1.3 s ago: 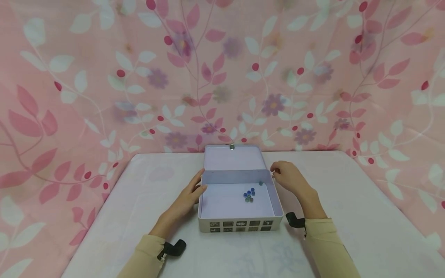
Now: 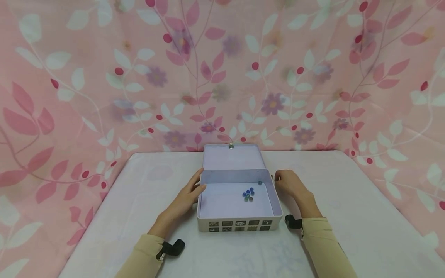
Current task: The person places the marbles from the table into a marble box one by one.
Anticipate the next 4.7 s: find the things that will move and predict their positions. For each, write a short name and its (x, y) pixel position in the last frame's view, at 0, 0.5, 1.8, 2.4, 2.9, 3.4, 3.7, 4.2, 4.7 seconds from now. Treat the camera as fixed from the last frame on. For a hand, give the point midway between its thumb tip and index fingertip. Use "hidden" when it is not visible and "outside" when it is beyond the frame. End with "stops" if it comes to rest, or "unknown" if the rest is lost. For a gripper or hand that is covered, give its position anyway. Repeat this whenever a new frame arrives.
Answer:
blue glass marble: (276, 179) (276, 179) (272, 170) (263, 175) (254, 184) (250, 190) (249, 192) hidden hidden
right hand: (278, 182) (278, 183) (269, 172) (262, 179) (253, 187) (249, 193) stops

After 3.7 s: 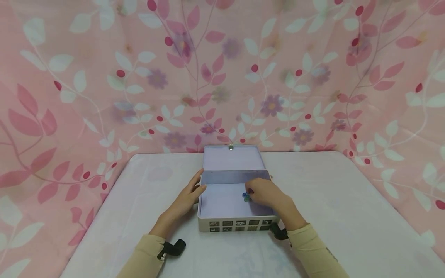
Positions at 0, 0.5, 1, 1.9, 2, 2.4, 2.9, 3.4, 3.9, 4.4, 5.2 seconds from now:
right hand: (248, 196) (248, 196) (247, 195) (258, 176) (261, 175) (271, 170) (273, 174) (271, 177) (272, 181) (272, 182) (269, 171)

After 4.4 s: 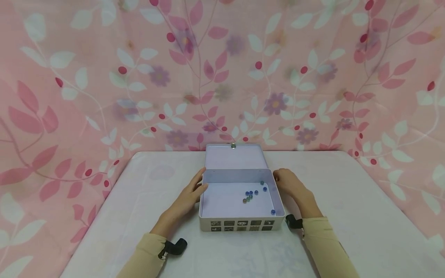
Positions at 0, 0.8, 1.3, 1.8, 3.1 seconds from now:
amber glass marble: (275, 177) (274, 170) (264, 171) (264, 174) (250, 191)
right hand: (275, 182) (272, 171) (262, 175) (262, 179) (251, 195)

